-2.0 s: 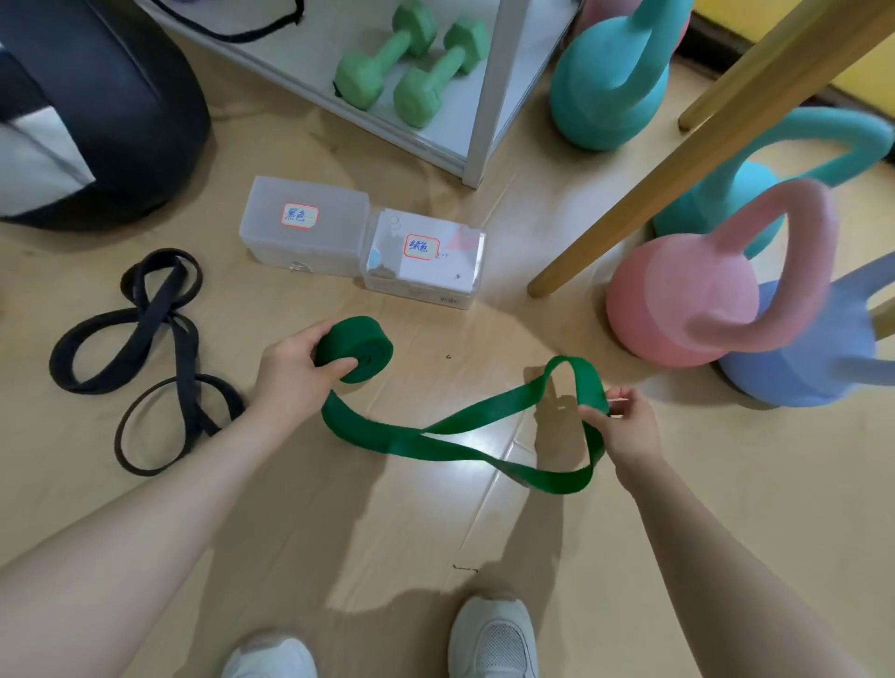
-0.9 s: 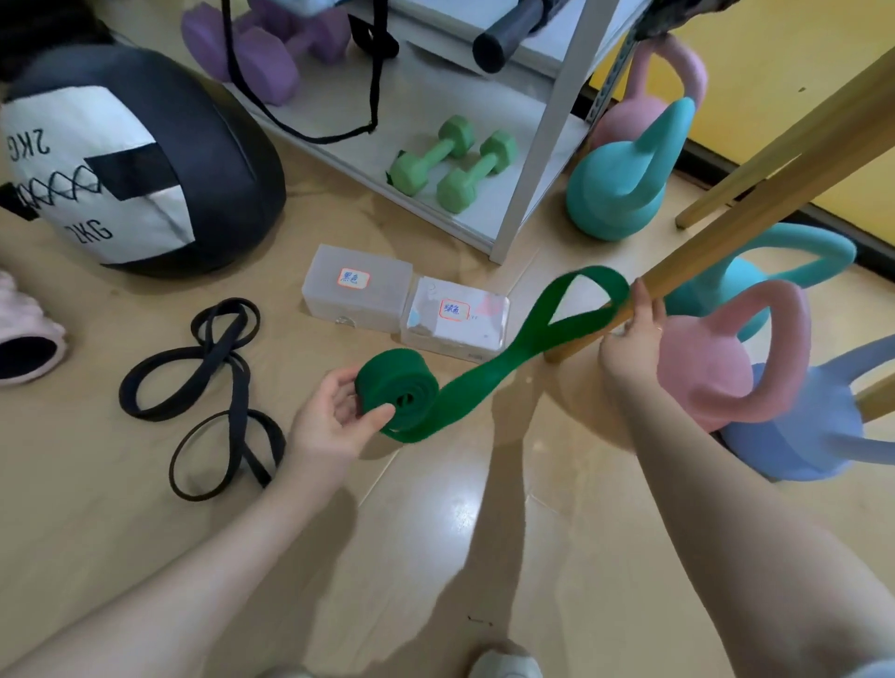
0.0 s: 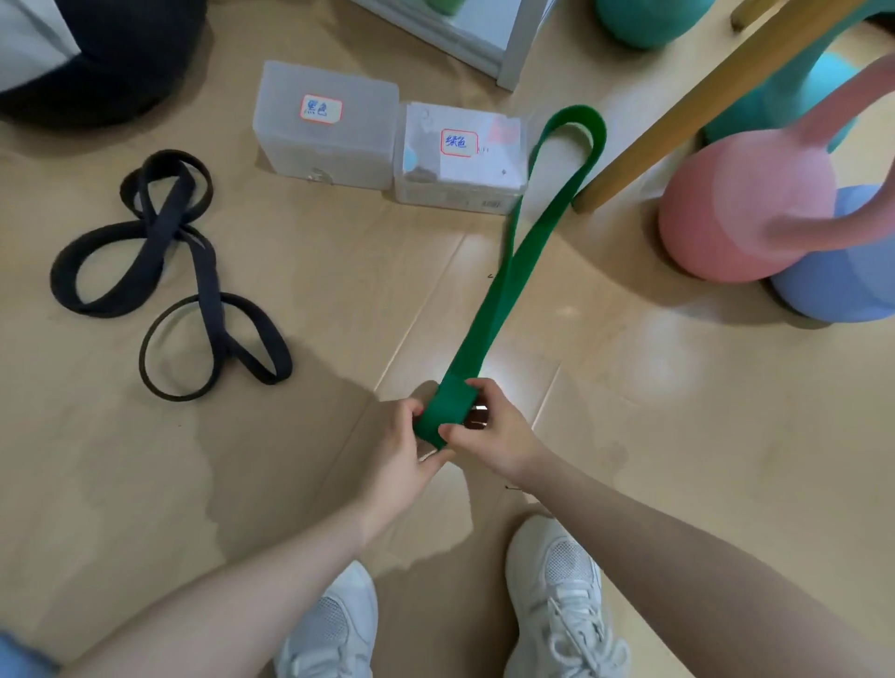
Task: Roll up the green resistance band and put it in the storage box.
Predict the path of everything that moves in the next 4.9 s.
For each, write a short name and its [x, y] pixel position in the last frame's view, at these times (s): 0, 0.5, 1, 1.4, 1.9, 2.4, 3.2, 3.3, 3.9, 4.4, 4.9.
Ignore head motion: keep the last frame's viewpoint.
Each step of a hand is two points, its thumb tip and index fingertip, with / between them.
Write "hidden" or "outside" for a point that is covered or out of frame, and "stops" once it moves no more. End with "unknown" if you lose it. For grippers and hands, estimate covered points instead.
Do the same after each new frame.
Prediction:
green resistance band: [489, 315] [498, 312] [496, 311] [494, 310] [497, 304] [504, 296] [506, 297] [507, 297] [508, 294] stops
left hand: [453, 447]/[429, 415] [445, 436]/[452, 413] [447, 460]/[429, 423] [421, 449]/[428, 415] [447, 395]/[455, 377] [453, 442]/[447, 376] [448, 446]/[461, 402] [448, 446]/[466, 404] [459, 436]/[467, 391] [466, 415]/[470, 377] [487, 389]/[462, 367]
right hand: [440, 428]/[456, 386] [425, 470]/[442, 410] [409, 484]/[430, 421] [418, 474]/[436, 408] [446, 419]/[442, 399] [450, 415]/[444, 404] [471, 376]/[475, 381] [477, 378]/[482, 381] [480, 369]/[481, 377] [486, 401]/[478, 370] [454, 418]/[478, 367]

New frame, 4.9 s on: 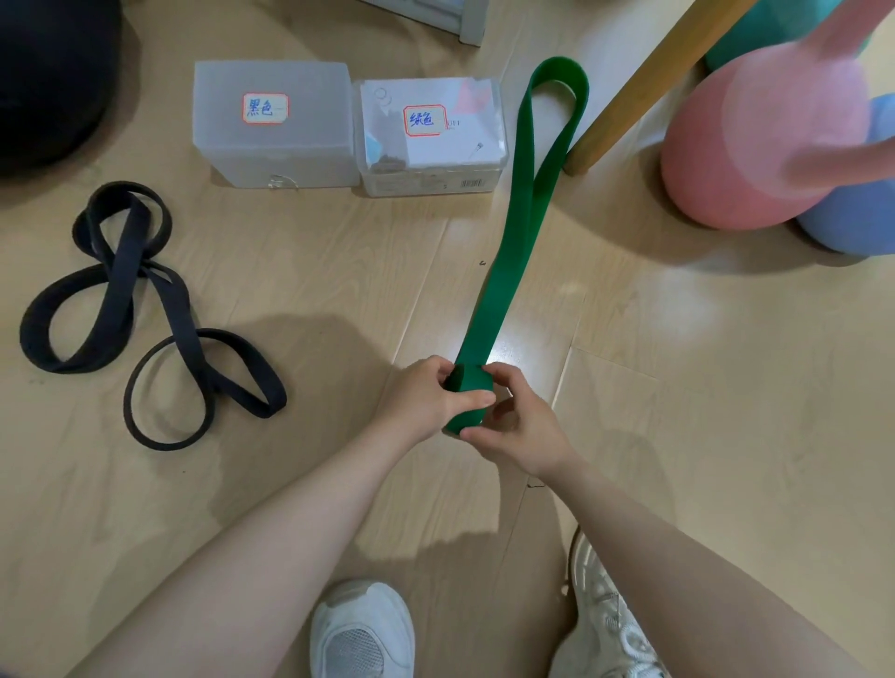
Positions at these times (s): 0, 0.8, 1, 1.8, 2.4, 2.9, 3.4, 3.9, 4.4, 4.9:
green resistance band: [503, 280] [513, 258] [518, 253] [525, 233] [448, 305] [396, 368] [415, 361] [424, 362] [427, 376] [411, 393]
left hand: [493, 391]/[464, 368] [468, 393]/[473, 343] [481, 357]/[497, 325] [504, 281]/[513, 284] [396, 390]/[407, 363] [350, 486]/[330, 421] [347, 450]/[323, 398] [344, 465]/[316, 425] [336, 484]/[315, 446] [332, 488]/[311, 446]
right hand: [460, 429]/[480, 367] [478, 375]/[496, 330] [494, 337]/[511, 315] [496, 304]/[502, 286] [395, 401]/[406, 381] [320, 445]/[326, 443] [483, 303]/[481, 315] [482, 272]/[488, 282] [511, 296]/[512, 308] [424, 378]/[456, 388]

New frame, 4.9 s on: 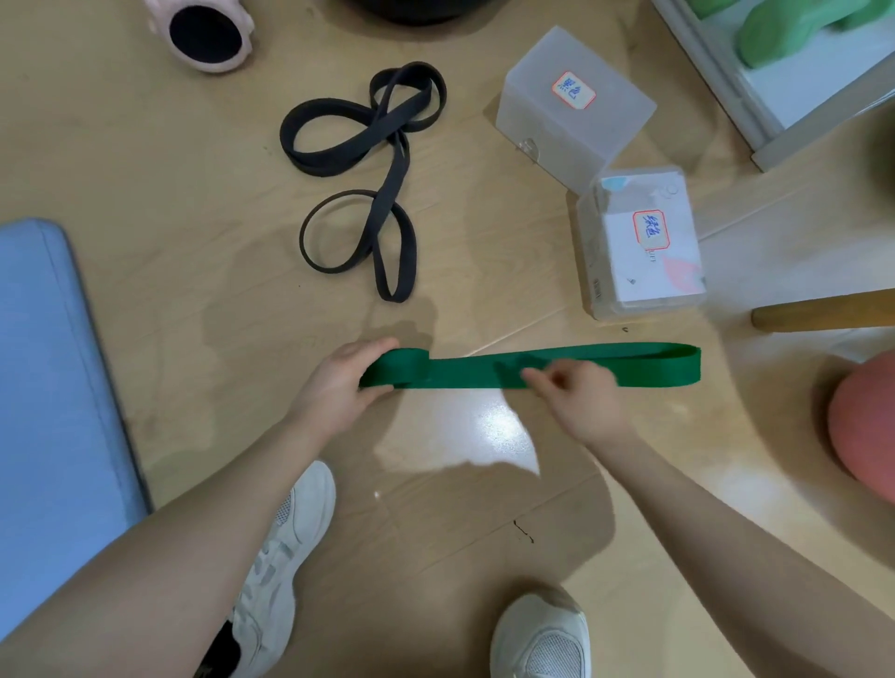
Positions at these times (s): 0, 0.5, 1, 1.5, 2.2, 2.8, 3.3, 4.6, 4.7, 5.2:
green resistance band: [503, 370] [428, 362] [464, 326] [550, 218] [523, 321] [519, 314] [548, 298] [549, 293] [556, 286] [547, 290]
left hand: [390, 385]/[402, 343] [400, 388]/[394, 334] [430, 317]/[431, 293] [500, 208]/[496, 166] [515, 305]/[534, 255] [511, 301]/[521, 253] [507, 287]/[522, 240] [507, 280]/[526, 235] [516, 278]/[526, 225] [529, 276]/[525, 237]
right hand: [524, 369]/[537, 397] [436, 374]/[432, 335] [483, 337]/[472, 315] [556, 259]/[546, 231] [537, 308]/[540, 259] [547, 310]/[546, 284] [583, 302]/[580, 274] [587, 303]/[584, 279] [588, 301]/[580, 276] [570, 310]/[557, 285]

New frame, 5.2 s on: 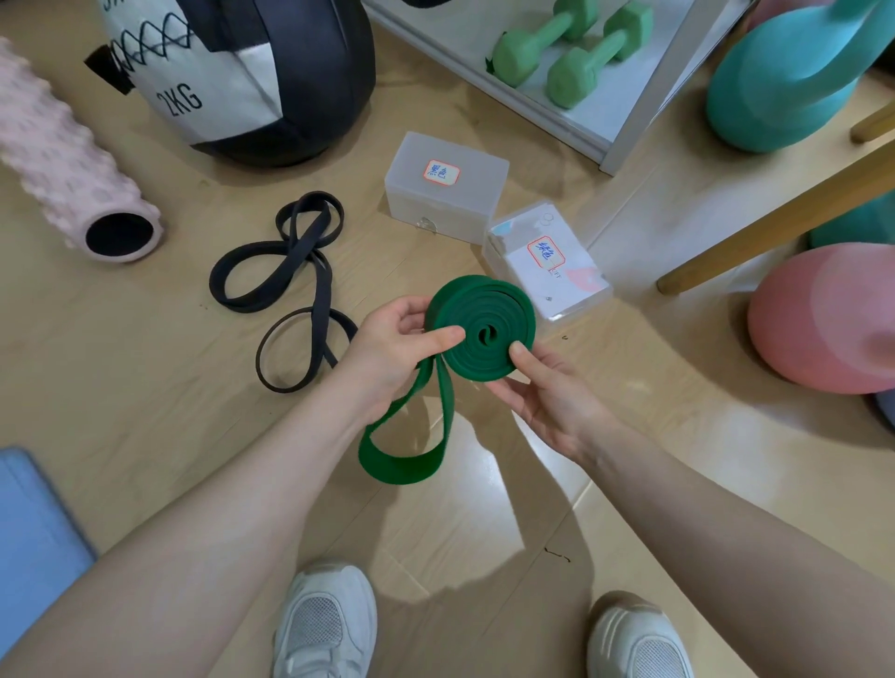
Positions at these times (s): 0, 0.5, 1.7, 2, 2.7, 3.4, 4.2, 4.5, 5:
green resistance band: [480, 337] [465, 380] [498, 320] [496, 305] [486, 296] [458, 387] [465, 351] [426, 322] [459, 285]
left hand: [459, 333]/[446, 303] [466, 371]/[476, 331] [445, 330]/[437, 310] [449, 322]/[442, 300] [455, 338]/[433, 307] [452, 375]/[465, 345] [447, 346]/[440, 304] [413, 314]/[404, 283] [446, 277]/[435, 260]
right hand: [505, 345]/[487, 329] [480, 383]/[470, 334] [530, 327]/[518, 303] [534, 319]/[518, 296] [512, 318]/[490, 304] [461, 385]/[465, 353] [479, 328]/[471, 302] [491, 286]/[506, 265] [524, 280]/[548, 247]

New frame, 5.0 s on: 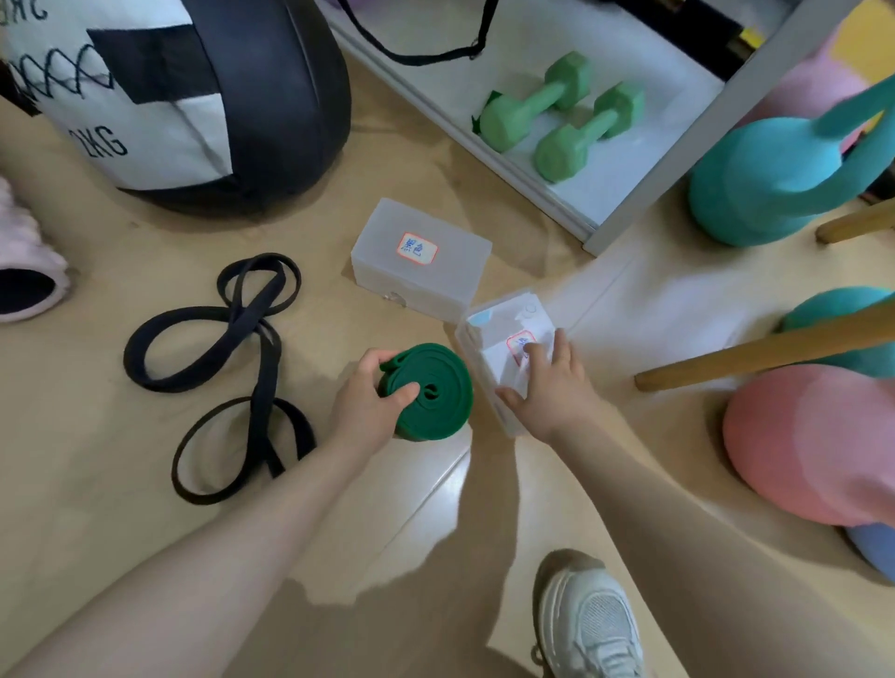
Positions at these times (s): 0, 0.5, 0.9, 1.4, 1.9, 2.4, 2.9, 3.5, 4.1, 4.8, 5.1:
green resistance band: [429, 391] [471, 374] [476, 395] [468, 397] [509, 387] [508, 398] [519, 395] [515, 400] [515, 397] [565, 349] [565, 349]
clear plastic storage box with patterned lid: [515, 355] [523, 343] [517, 353] [535, 355] [546, 358] [546, 358] [546, 358] [546, 358] [546, 358] [546, 337] [564, 313]
left hand: [416, 380]/[403, 360] [459, 362]/[443, 342] [466, 381]/[454, 362] [457, 385]/[449, 353] [504, 374]/[498, 344] [511, 379]/[511, 341] [504, 415]/[511, 343] [499, 445]/[493, 359] [508, 419]/[509, 338] [526, 405]/[507, 398] [560, 364]/[546, 360]
right hand: [501, 383]/[529, 344] [524, 343]/[545, 324] [552, 337]/[555, 321] [621, 296]/[604, 287] [512, 452]/[530, 343] [509, 443]/[516, 348] [516, 438]/[515, 347] [533, 458]/[525, 381] [528, 412]/[520, 349] [596, 374]/[596, 361] [623, 350]/[622, 334]

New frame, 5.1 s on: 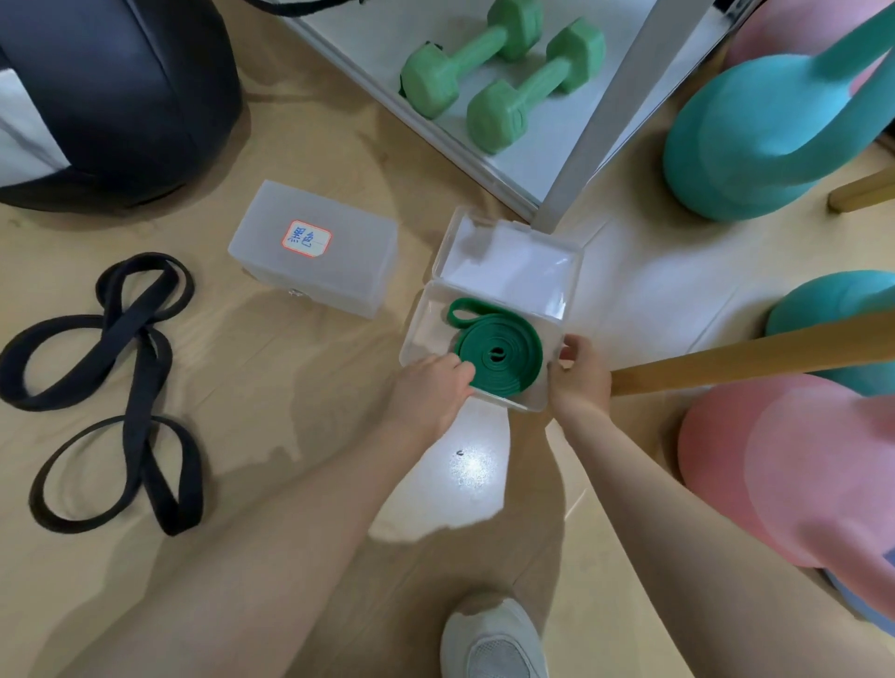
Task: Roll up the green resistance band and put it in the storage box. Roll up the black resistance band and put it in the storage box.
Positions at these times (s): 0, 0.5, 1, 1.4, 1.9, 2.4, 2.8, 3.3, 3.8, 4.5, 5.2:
black resistance band: [120, 366] [120, 366] [120, 366] [130, 366] [24, 335] outside outside outside hidden hidden hidden
left hand: [477, 374]/[467, 367] [297, 332]/[313, 315] [190, 318]/[190, 282] [142, 376]/[91, 343] outside [8, 400]/[27, 378] [139, 482]/[158, 458] outside unknown
right hand: [556, 355]/[561, 334] [368, 349]/[355, 319] [280, 302]/[259, 267] [170, 441]/[197, 427] [153, 349]/[137, 352] [137, 382]/[129, 366] [111, 406]/[111, 374] outside unknown

